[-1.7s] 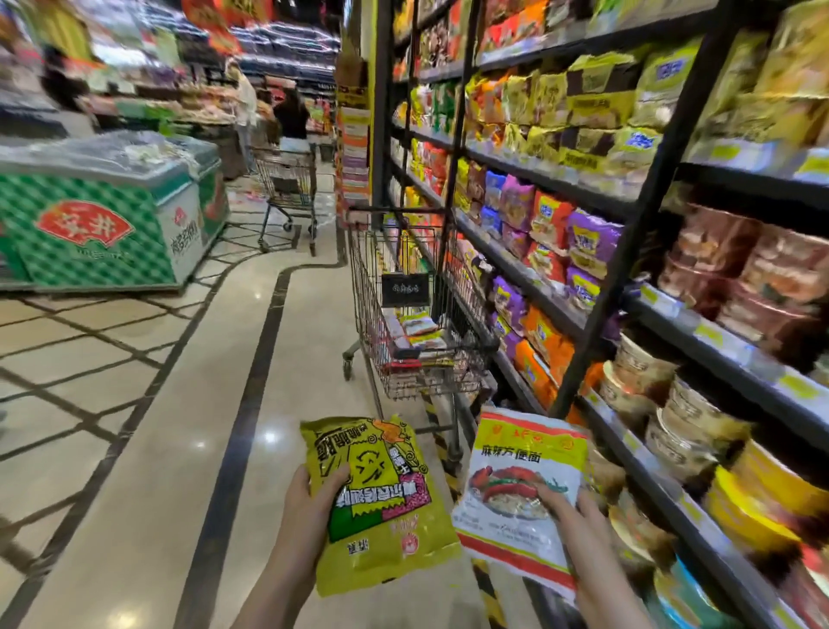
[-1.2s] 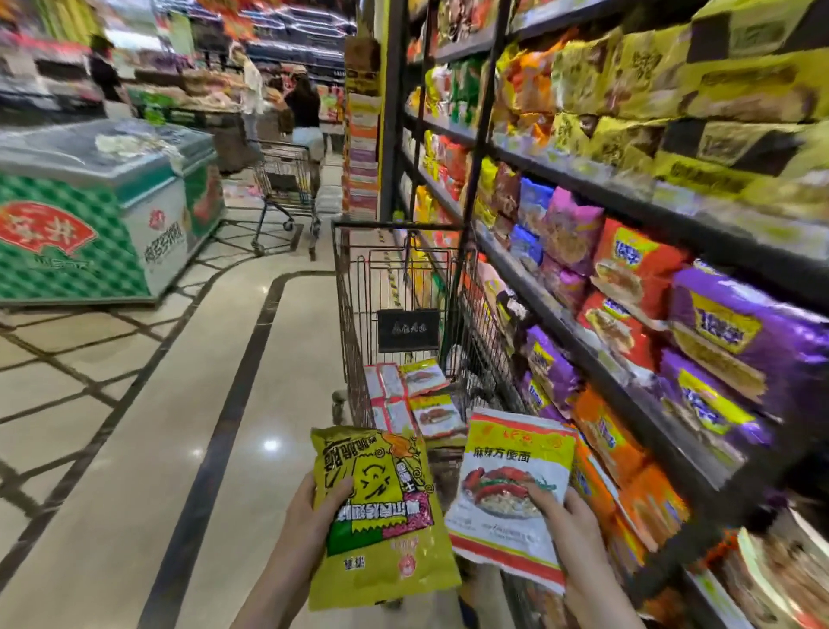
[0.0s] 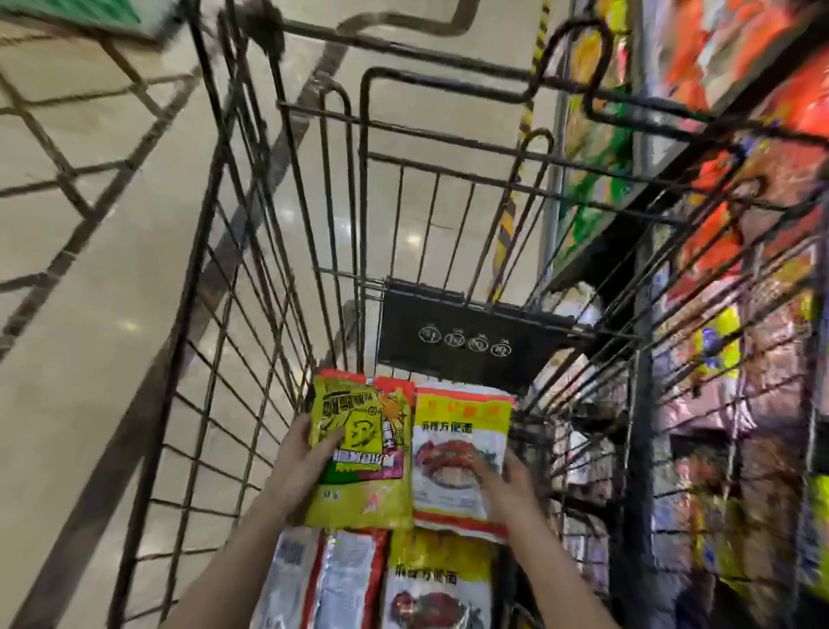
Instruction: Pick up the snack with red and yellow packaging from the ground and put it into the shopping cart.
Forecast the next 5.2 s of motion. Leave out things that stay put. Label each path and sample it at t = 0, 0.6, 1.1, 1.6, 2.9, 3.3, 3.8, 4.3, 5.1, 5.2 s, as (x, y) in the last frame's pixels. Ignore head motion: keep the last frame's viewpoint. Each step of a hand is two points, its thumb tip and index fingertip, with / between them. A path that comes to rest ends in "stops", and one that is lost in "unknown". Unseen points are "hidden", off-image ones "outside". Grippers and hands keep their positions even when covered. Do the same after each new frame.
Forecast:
yellow-green snack packet: (361, 450) (357, 447) (329, 599) hidden hidden hidden hidden hidden hidden hidden
white, yellow and red noodle packet: (460, 457) (456, 455) (451, 472) (451, 472) hidden hidden hidden hidden hidden hidden
left hand: (348, 429)/(337, 421) (335, 427)/(318, 397) (277, 626)/(326, 563) unknown
right hand: (470, 455)/(480, 444) (488, 450)/(515, 440) outside unknown

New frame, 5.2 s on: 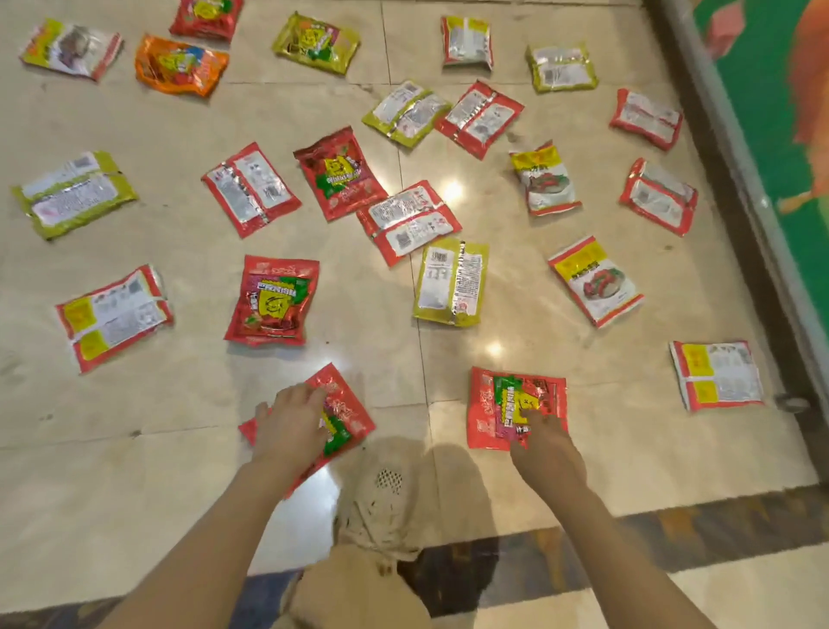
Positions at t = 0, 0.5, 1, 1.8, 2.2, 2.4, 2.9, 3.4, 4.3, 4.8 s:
red snack packet with yellow cartoon: (321, 427) (313, 423) (348, 401) (355, 380) (327, 275) outside hidden hidden hidden hidden
red snack packet with yellow cartoon: (517, 409) (511, 406) (447, 375) (459, 371) (534, 273) (708, 23) hidden hidden hidden hidden
left hand: (321, 421)/(323, 382) (343, 414)/(335, 377) (364, 377)/(322, 362) (355, 379)/(351, 366) (326, 265)/(314, 248) outside unknown
right hand: (516, 437)/(524, 408) (487, 404)/(506, 377) (445, 373)/(460, 334) (454, 364)/(461, 353) (524, 255)/(556, 240) outside unknown

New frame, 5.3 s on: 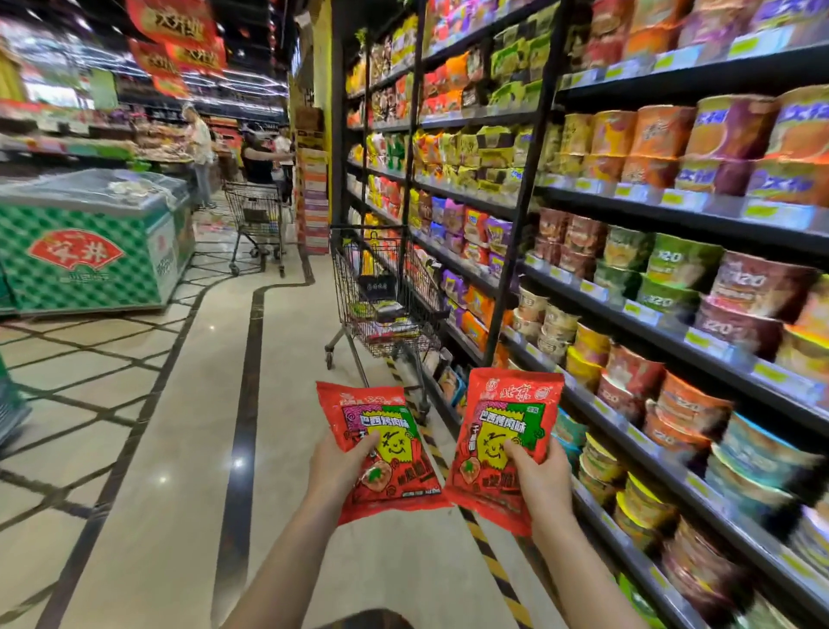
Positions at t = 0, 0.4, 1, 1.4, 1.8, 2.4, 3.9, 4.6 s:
red snack packet with yellow cartoon: (382, 449) (400, 338) (391, 280) (388, 279) (380, 309) (375, 334) (383, 259) hidden
red snack packet with yellow cartoon: (503, 447) (469, 317) (429, 259) (416, 262) (404, 291) (398, 309) (394, 258) hidden
left hand: (382, 430)/(371, 422) (402, 326)/(395, 325) (392, 269)/(387, 274) (388, 269)/(382, 274) (381, 297)/(371, 301) (370, 321)/(359, 321) (435, 257)/(436, 258) (555, 345)/(569, 346)
right hand: (501, 437)/(515, 437) (473, 333)/(479, 330) (432, 275)/(437, 272) (419, 277)/(421, 275) (404, 302)/(408, 304) (405, 320)/(409, 322) (461, 265)/(470, 263) (560, 357)/(578, 363)

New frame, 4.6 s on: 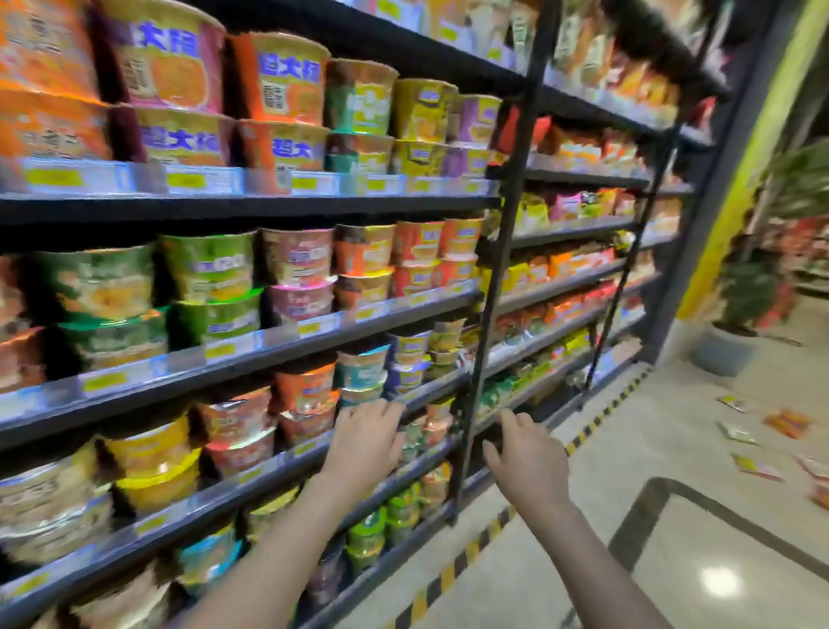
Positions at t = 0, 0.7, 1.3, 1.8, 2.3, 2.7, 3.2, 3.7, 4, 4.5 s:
left hand: (397, 444)/(396, 427) (719, 350)/(722, 336) (772, 329)/(771, 323) (741, 325)/(745, 316) (746, 305)/(746, 303) (747, 296)/(746, 295) (750, 303)/(752, 304) (762, 336)/(765, 338) (750, 372)/(755, 373) (738, 405)/(741, 405)
right hand: (482, 430)/(493, 412) (814, 386)/outside outside (812, 327)/(818, 327) (798, 313)/(803, 314) (791, 308)/(796, 310) (791, 319)/(797, 323) (800, 352)/(806, 356) (791, 387)/(797, 391) (775, 422)/(784, 422)

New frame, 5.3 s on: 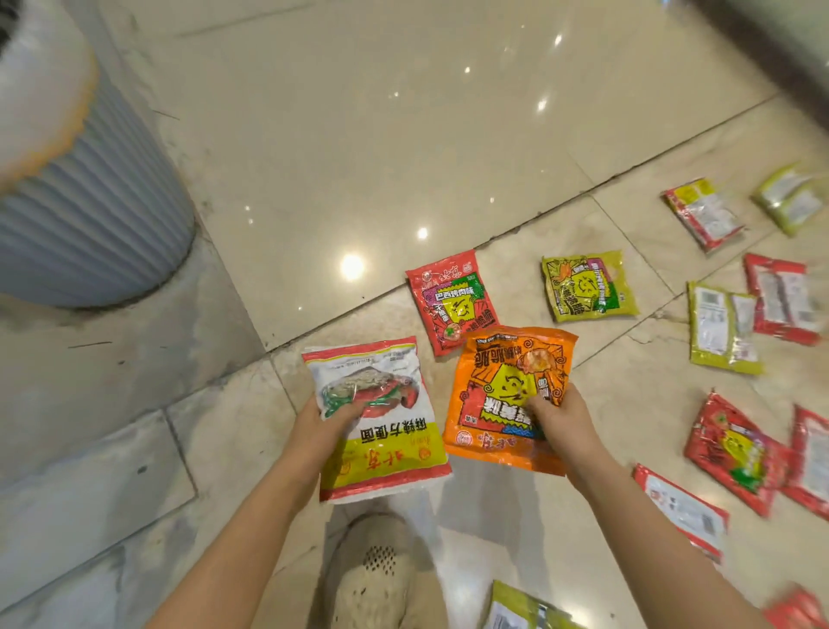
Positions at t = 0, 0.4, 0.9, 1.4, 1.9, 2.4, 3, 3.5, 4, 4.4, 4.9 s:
orange snack packet: (510, 397) outside hidden hidden hidden hidden hidden hidden hidden hidden hidden
right hand: (523, 400)/(527, 384) outside unknown

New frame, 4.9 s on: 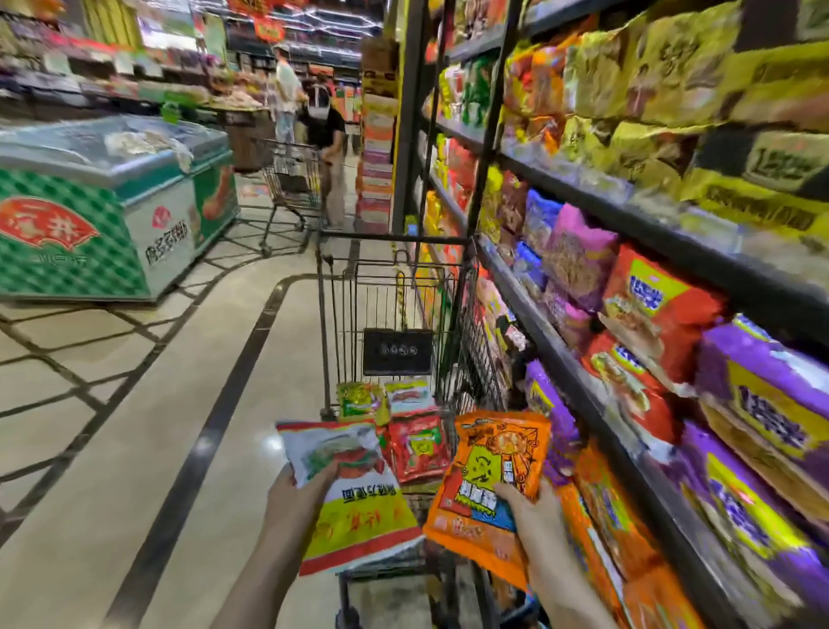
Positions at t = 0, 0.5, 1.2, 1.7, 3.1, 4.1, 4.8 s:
white, yellow and red noodle packet: (348, 493) (376, 397) (366, 383) (362, 397) hidden hidden hidden
orange snack packet: (488, 494) (446, 396) (409, 389) (408, 397) hidden hidden hidden
left hand: (338, 460)/(331, 450) (373, 378)/(361, 379) (368, 372)/(353, 381) (352, 389)/(340, 391) unknown
right hand: (493, 484)/(505, 469) (445, 388)/(455, 386) (409, 382)/(416, 387) (420, 387)/(428, 385) outside unknown

